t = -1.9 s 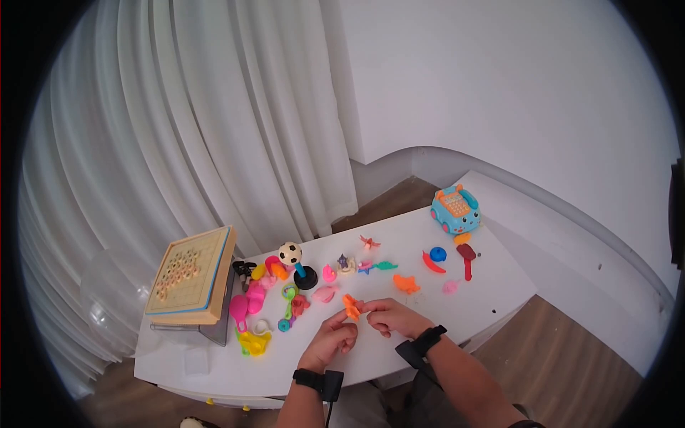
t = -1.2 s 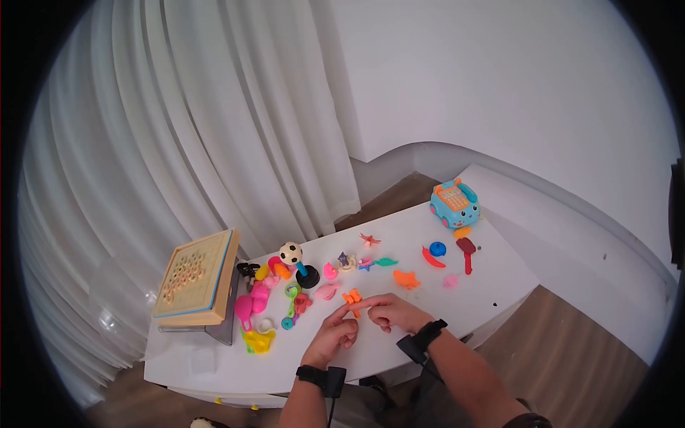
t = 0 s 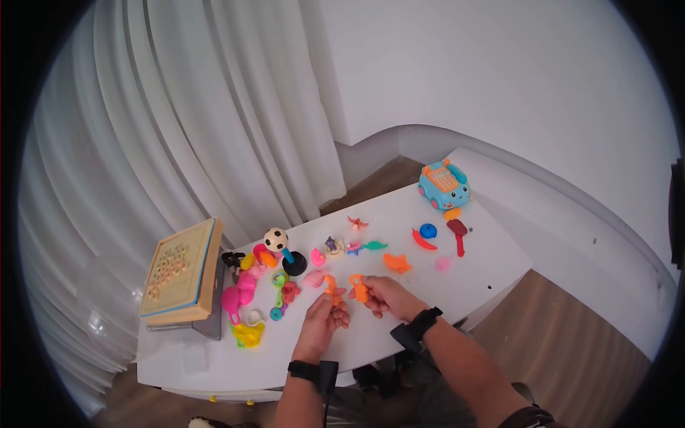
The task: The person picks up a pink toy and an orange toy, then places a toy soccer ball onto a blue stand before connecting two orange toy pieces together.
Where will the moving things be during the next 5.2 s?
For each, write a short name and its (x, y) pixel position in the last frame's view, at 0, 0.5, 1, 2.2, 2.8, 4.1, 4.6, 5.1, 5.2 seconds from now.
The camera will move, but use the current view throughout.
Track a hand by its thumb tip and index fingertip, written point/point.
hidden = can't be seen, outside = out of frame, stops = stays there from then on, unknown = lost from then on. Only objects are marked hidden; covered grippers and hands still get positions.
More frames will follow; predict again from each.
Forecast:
orange plastic animal mold half: (333, 290) (342, 297) (342, 297) (346, 314) (303, 317) (297, 317) stops
orange plastic animal mold half: (359, 288) (354, 300) (354, 301) (353, 310) (305, 312) stops
orange plastic dinosaur mold half: (396, 264) (396, 264) (396, 264) (396, 264) (396, 264) (388, 266) (375, 276) stops
left hand: (328, 296)/(342, 292) (338, 299)/(335, 297) (339, 300)/(337, 294) (351, 324)/(341, 304) (305, 326)/(296, 319) (346, 313)/(343, 307) stops
right hand: (365, 278)/(357, 299) (354, 289)/(353, 304) (352, 290)/(352, 300) (354, 304)/(346, 298) (350, 301)/(347, 300) (403, 270)/(407, 259) (399, 274)/(401, 260) stops

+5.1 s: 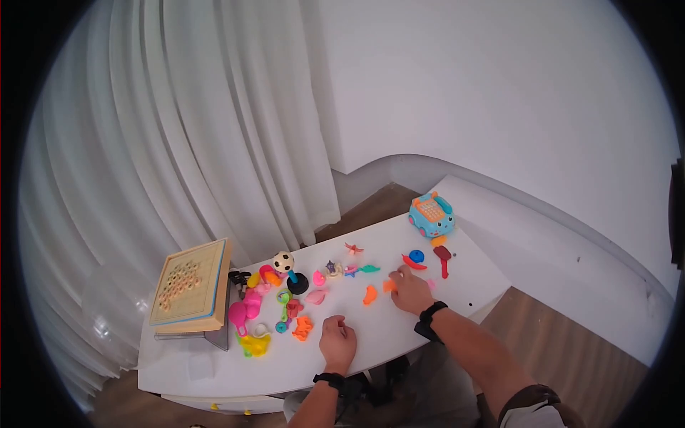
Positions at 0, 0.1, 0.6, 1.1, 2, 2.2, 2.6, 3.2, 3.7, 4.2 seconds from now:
orange plastic dinosaur mold half: (370, 294) (370, 294) (370, 294) (370, 294) (367, 296) (368, 296) (352, 308) (346, 308) (348, 308) (351, 309)
orange plastic dinosaur mold half: (390, 285) (389, 286) (387, 283) (387, 292) (376, 302) (379, 305) (380, 300) (367, 301) (366, 303) (364, 296)
left hand: (345, 327)/(341, 319) (345, 327)/(341, 319) (343, 327)/(339, 320) (345, 326)/(343, 321) (361, 316)/(349, 298) (370, 308)/(361, 291) (353, 319)/(347, 305) (341, 315)/(338, 307) (342, 317)/(339, 308) (345, 319)/(346, 310)
right hand: (395, 291)/(393, 278) (394, 291)/(390, 277) (389, 285)/(389, 275) (394, 286)/(392, 284) (375, 310)/(374, 289) (377, 313)/(375, 291) (377, 310)/(379, 291) (372, 306)/(367, 293) (372, 305)/(370, 298) (368, 298)/(369, 292)

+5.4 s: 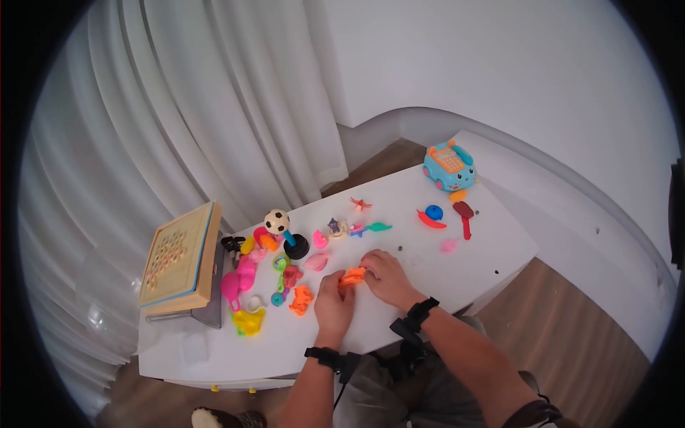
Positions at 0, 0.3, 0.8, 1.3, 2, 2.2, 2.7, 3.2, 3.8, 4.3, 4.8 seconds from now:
right hand: (369, 274)/(364, 266) (366, 275)/(361, 269) (363, 277)/(360, 269) (362, 284)/(360, 270) (360, 285)/(357, 272) (360, 282)/(359, 269) (364, 275)/(358, 269) (361, 283)/(359, 270) stops

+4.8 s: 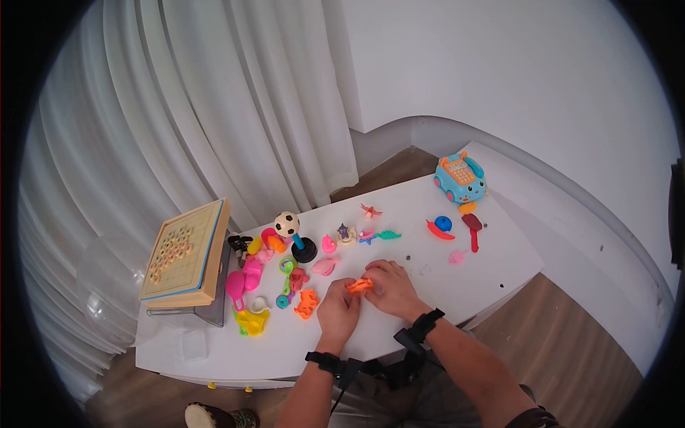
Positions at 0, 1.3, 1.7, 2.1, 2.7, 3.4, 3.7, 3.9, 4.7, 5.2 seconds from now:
orange plastic dinosaur mold half: (360, 288) (362, 287) (363, 288) (363, 287) (372, 258) (372, 260) (370, 260) (370, 259) (357, 281) (356, 285)
orange plastic dinosaur mold half: (362, 284) (363, 282) (363, 282) (365, 284) (372, 254) (372, 255) (371, 256) (371, 255) (359, 276) (359, 274)
right hand: (368, 292)/(366, 278) (367, 293)/(366, 278) (367, 294)/(364, 278) (366, 294)/(367, 279) (371, 265)/(376, 255) (371, 264)/(378, 256) (371, 264)/(376, 256) (371, 264)/(376, 257) (356, 286)/(363, 280) (364, 270)/(367, 271)

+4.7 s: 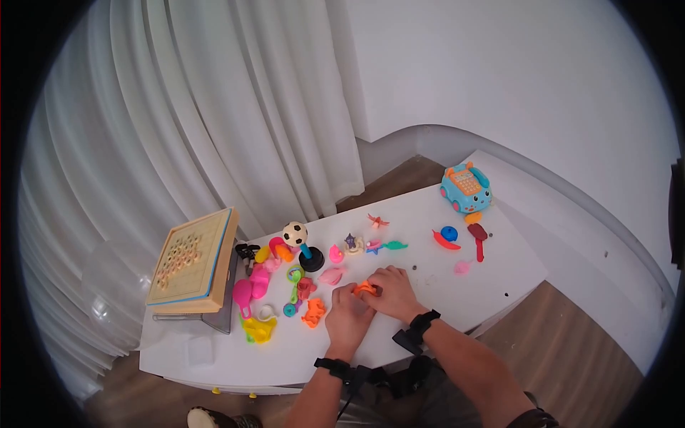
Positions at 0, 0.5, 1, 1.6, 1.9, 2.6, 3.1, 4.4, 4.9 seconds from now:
left hand: (372, 306)/(354, 287) (372, 305)/(355, 289) (370, 304)/(353, 289) (371, 305)/(354, 288) (370, 303)/(354, 284) (369, 303)/(353, 286) (371, 304)/(355, 288) (364, 306)/(346, 283) (357, 308)/(348, 288)
right hand: (363, 295)/(370, 289) (371, 279)/(374, 281) (378, 280)/(374, 277) (377, 283)/(373, 278) (379, 287)/(370, 280) (375, 279)/(372, 274) (373, 284)/(365, 277) (372, 297)/(365, 288) (372, 294)/(365, 286)

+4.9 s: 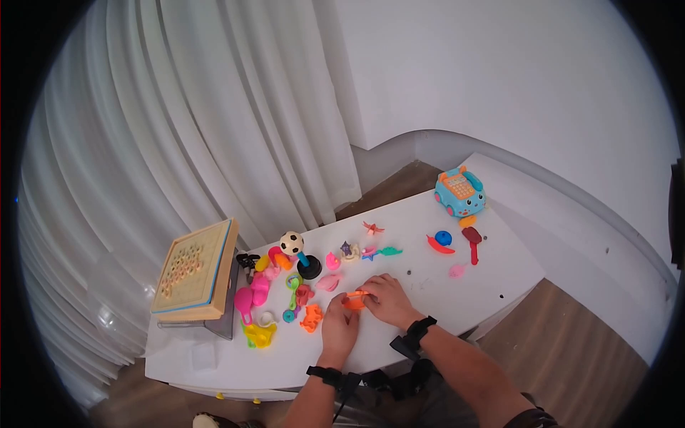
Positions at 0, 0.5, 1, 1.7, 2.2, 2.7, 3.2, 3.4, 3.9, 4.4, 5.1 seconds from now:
orange plastic dinosaur mold half: (354, 303) (358, 303) (360, 298) (362, 295) (361, 298) (364, 294) stops
right hand: (367, 299)/(360, 291) (364, 306)/(358, 293) (363, 304)/(363, 293) (364, 302)/(362, 288) (364, 304)/(361, 286) (365, 300)/(362, 283) (366, 300)/(362, 280) (366, 302)/(361, 285) (366, 301)/(362, 282) (367, 297)/(364, 280) (365, 300)/(364, 277)

